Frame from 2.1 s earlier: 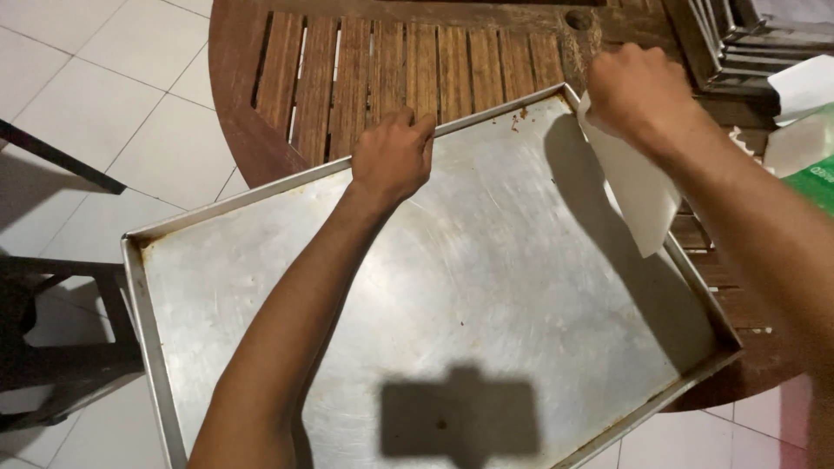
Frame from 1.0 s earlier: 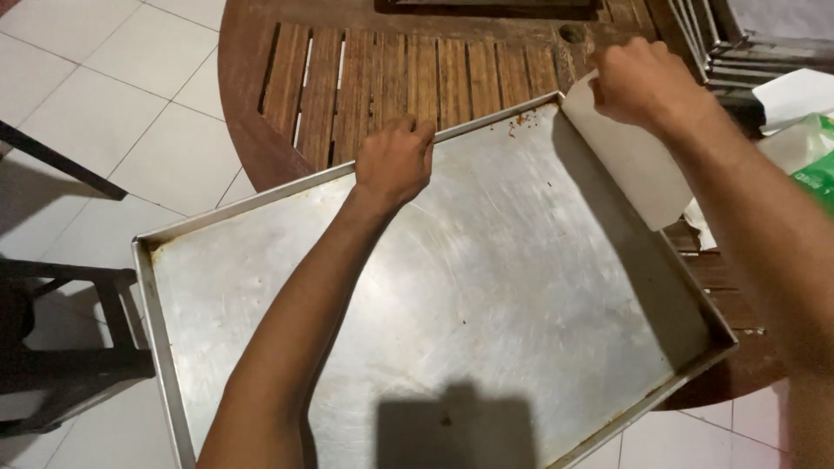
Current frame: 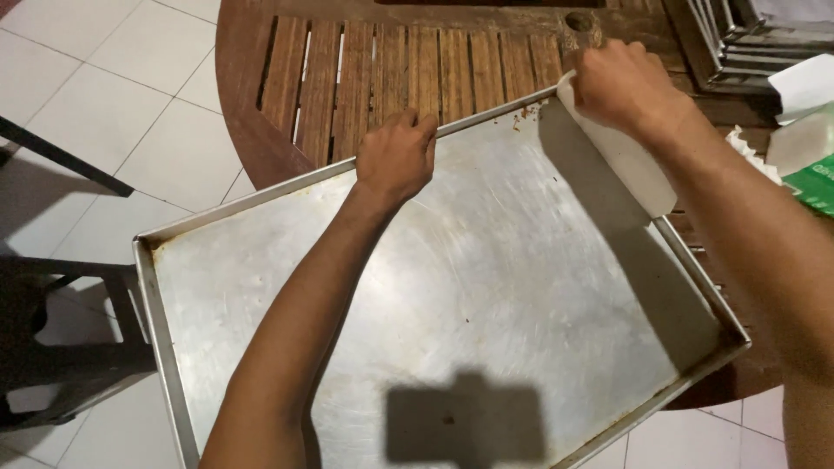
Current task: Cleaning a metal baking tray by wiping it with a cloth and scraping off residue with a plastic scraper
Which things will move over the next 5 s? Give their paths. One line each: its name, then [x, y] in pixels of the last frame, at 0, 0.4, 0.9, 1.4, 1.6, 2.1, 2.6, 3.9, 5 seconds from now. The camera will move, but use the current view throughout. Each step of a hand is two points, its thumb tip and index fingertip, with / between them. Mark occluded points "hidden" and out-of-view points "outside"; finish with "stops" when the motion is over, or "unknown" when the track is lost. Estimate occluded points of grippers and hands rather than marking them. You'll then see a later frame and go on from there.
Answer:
white plastic scraper: [625, 146] [624, 147] [620, 151] [655, 174] [656, 191] [632, 148] [633, 151] [671, 213] [624, 152]
right hand: [589, 83]/[583, 81] [591, 81]/[588, 72] [584, 89]/[577, 94] [637, 93]/[651, 91] [639, 118]/[638, 109] [596, 80]/[585, 82] [614, 82]/[594, 74] [650, 132]/[655, 134] [585, 81]/[575, 73]

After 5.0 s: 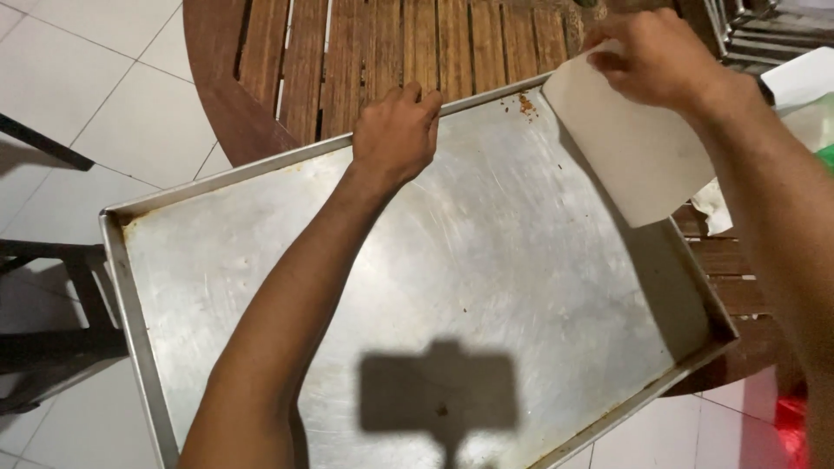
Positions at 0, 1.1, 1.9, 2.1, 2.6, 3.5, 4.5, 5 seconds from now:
white plastic scraper: [632, 137] [632, 152] [617, 160] [613, 160] [603, 159] [695, 223] [722, 245] [691, 261]
left hand: [433, 113]/[434, 109] [430, 114]/[431, 109] [431, 114]/[431, 110] [435, 111]/[426, 113] [423, 114]/[419, 119] stops
right hand: [597, 59]/[587, 50] [594, 80]/[579, 69] [583, 84]/[571, 82] [487, 144]/[482, 129] [568, 101]/[546, 88] [658, 150]/[644, 134] [696, 168]/[687, 140] [670, 185]/[647, 156]

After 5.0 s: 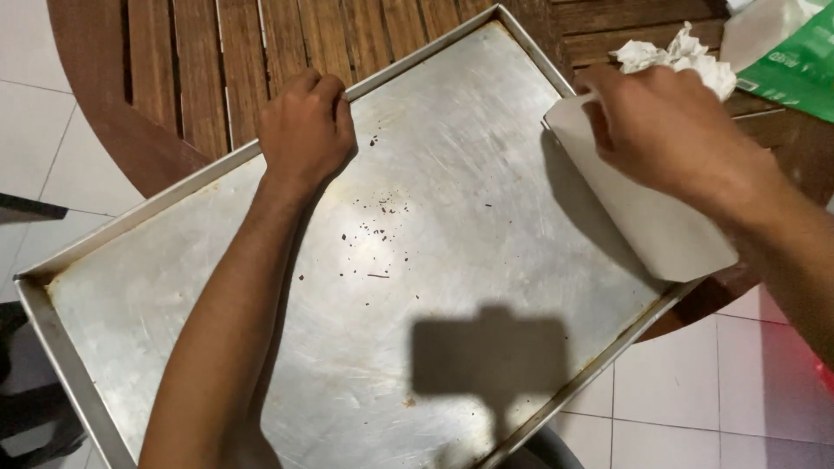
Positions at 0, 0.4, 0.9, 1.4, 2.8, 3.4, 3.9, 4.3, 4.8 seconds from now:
metal baking tray: [362, 278] [364, 278] [368, 282] [370, 281] [382, 287] [395, 288] [400, 288] stops
white plastic scraper: [641, 202] [521, 279] [642, 117] [613, 109] [508, 127] [471, 147] [427, 179] [407, 192] [424, 169]
left hand: [336, 102]/[335, 108] [334, 99]/[333, 106] [334, 100]/[333, 105] [335, 100]/[333, 106] [335, 96]/[336, 107] [285, 113]/[300, 119] [265, 128]/[255, 148] [267, 128]/[278, 137] [266, 125]/[274, 135]
right hand: [604, 122]/[578, 95] [457, 220]/[456, 211] [584, 45]/outside [570, 49]/outside [455, 48]/[468, 40] [411, 72]/[424, 60] [372, 95]/[374, 90] [351, 106]/[351, 110] [386, 76]/[377, 71]

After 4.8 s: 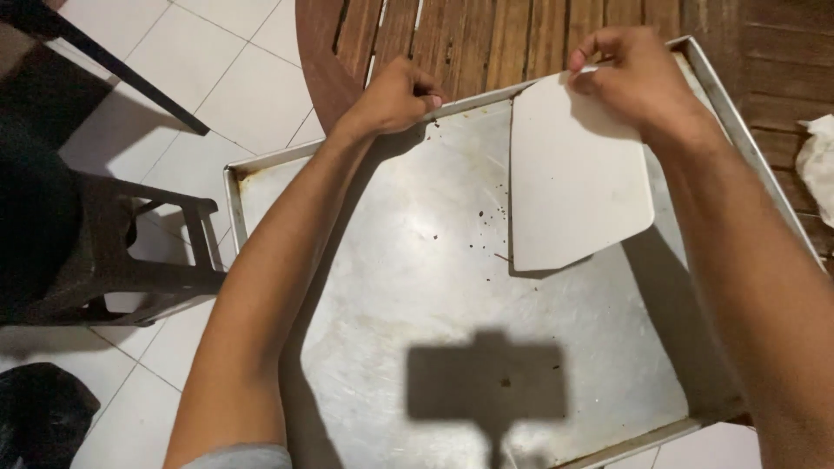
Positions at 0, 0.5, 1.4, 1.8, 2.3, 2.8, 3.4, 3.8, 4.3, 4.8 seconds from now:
metal baking tray: [502, 278] [493, 275] [499, 277] [511, 278] [520, 278] [497, 265] stops
white plastic scraper: [579, 176] [683, 148] [592, 176] [453, 214] [446, 219] [744, 85] [716, 19] [755, 41] outside outside
crumpled white wiping tissue: [818, 167] [818, 167] [818, 167] hidden hidden hidden outside outside outside outside
left hand: [440, 101]/[442, 111] [435, 103]/[432, 118] [438, 103]/[439, 116] [414, 92]/[428, 105] [414, 64]/[448, 85] [511, 86]/[530, 77] [655, 14]/outside [701, 19]/[684, 15] outside outside
right hand: [576, 84]/[572, 77] [679, 72]/[681, 75] [559, 85]/[564, 89] [424, 120]/[435, 119] [417, 130]/[432, 128] outside [809, 158]/[827, 139] outside outside outside

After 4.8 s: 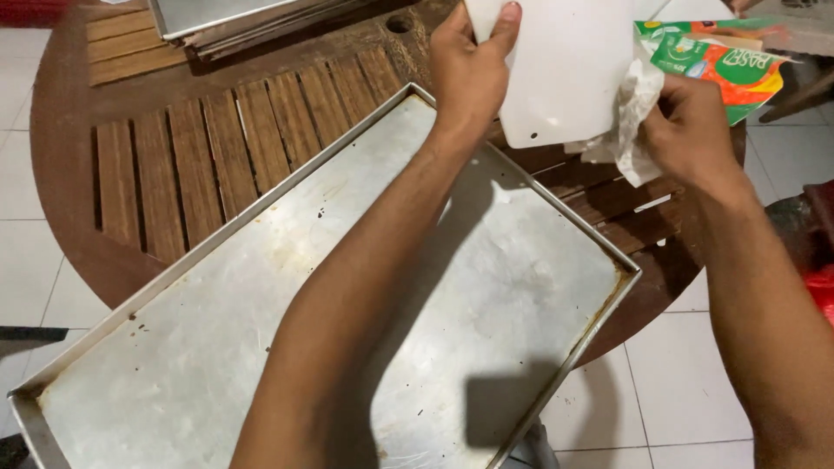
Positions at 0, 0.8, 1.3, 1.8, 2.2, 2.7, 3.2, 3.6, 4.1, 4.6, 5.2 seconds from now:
metal baking tray: [341, 336] [341, 336] [341, 336] [341, 336] [341, 336] [341, 336] [341, 336] [341, 336] [341, 336] [341, 336] [375, 327]
white plastic scraper: [563, 55] [555, 91] [531, 79] [514, 76] [548, 86] [522, 86] [491, 83] [577, 127] [513, 121] [482, 130] [327, 281]
crumpled white wiping tissue: [632, 120] [668, 165] [662, 160] [650, 145] [596, 179] [643, 171] [646, 187] [646, 187] [646, 187] hidden hidden
left hand: [517, 9]/[517, 13] [514, 61]/[515, 61] [484, 48]/[486, 44] [465, 53]/[467, 53] [505, 66]/[503, 60] [479, 65]/[476, 52] [447, 63]/[447, 53] [511, 78]/[512, 81] [275, 157]/[257, 161] [4, 408]/outside [87, 443]/[101, 427]
right hand: [633, 98]/[620, 109] [699, 155]/[691, 151] [667, 108]/[665, 101] [652, 148]/[651, 143] [607, 135]/[602, 123] [660, 144]/[674, 157] [634, 127]/[637, 107] [583, 89]/[518, 95] [507, 92]/[517, 67] [475, 99]/[486, 64] [321, 246]/[307, 201]

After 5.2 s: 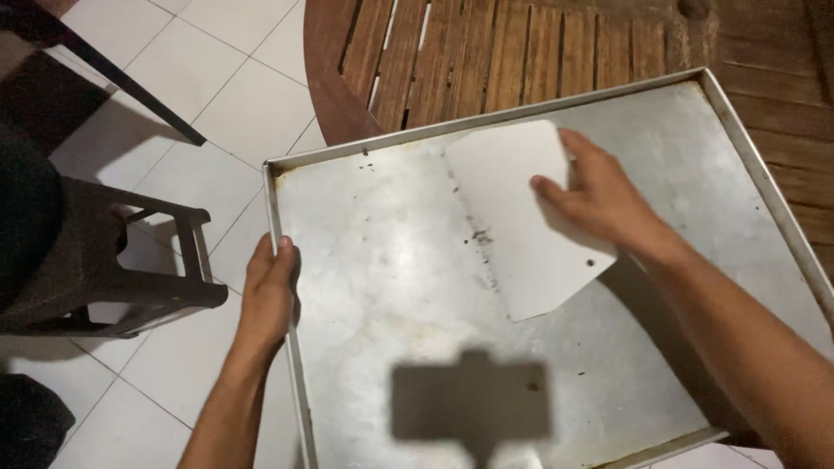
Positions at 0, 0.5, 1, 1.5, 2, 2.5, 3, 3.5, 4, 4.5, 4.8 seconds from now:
metal baking tray: [541, 284] [548, 286] [558, 272] [557, 267] [554, 266] stops
white plastic scraper: [524, 219] [637, 182] [416, 227] [399, 221] [387, 214] [383, 163] [366, 172] [366, 162] [496, 158] [443, 163] [437, 129]
left hand: [279, 239]/[273, 233] [302, 241]/[291, 200] [323, 237]/[302, 201] [326, 238]/[305, 199] [330, 241]/[304, 199] [332, 242]/[306, 194] [334, 242]/[307, 196] [335, 243]/[307, 198] [334, 241]/[308, 200] [328, 236]/[315, 202] [322, 233]/[330, 208]
right hand: [546, 185]/[552, 137] [648, 142]/[674, 114] [414, 183]/[417, 134] [385, 184]/[383, 126] [364, 183]/[346, 131] [368, 151]/[328, 114] [389, 158]/[315, 143] [387, 149]/[321, 134] [465, 122]/[461, 96] [407, 137]/[367, 89] [415, 94]/[392, 70]

